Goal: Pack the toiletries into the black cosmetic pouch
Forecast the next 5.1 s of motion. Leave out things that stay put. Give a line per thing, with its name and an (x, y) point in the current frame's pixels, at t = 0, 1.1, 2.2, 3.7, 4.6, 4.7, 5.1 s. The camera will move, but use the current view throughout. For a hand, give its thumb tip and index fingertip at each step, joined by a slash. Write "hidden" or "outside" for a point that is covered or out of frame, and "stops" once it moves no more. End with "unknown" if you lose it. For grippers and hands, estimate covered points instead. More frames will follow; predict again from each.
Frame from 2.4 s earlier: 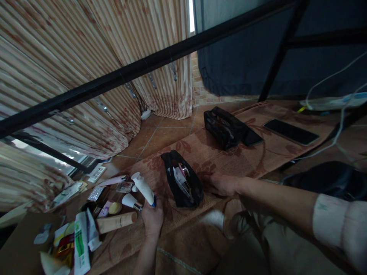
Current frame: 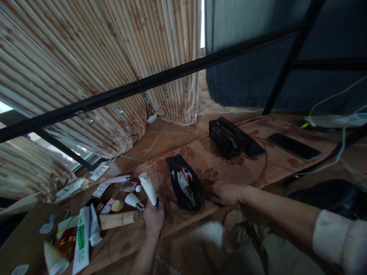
right hand: (210, 199)/(207, 197) (214, 195)/(216, 195) stops

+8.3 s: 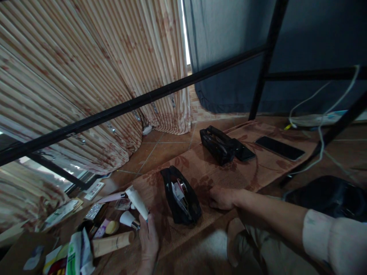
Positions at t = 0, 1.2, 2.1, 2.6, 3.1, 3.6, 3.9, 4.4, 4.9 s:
white tube with blue end: hidden (145, 204) (154, 204) (157, 200) (154, 197) (143, 200) stops

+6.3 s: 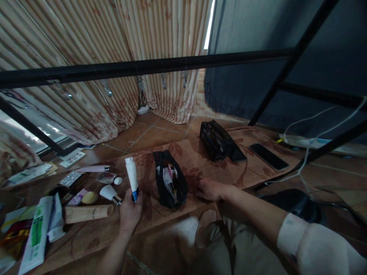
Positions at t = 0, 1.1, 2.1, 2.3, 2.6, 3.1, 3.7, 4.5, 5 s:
white tube with blue end: (132, 178) (130, 175) (144, 181) stops
left hand: (141, 193)/(138, 195) (133, 193)/(134, 188) (138, 192)/(136, 187) (139, 192)/(136, 187) (141, 193)/(136, 187) (141, 192)/(136, 186) (140, 193)/(136, 186) stops

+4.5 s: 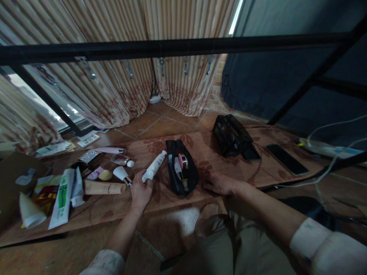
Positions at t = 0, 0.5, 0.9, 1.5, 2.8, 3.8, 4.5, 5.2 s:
white tube with blue end: (155, 166) (155, 166) (155, 166) (154, 166) (151, 160) (142, 162) stops

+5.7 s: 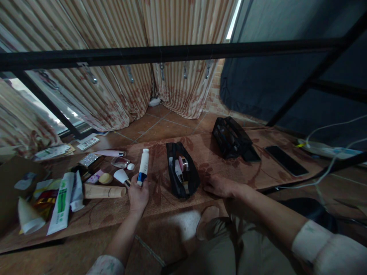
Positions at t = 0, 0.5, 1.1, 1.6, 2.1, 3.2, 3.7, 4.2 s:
white tube with blue end: (143, 166) (144, 167) (145, 167) (148, 168) (151, 167) stops

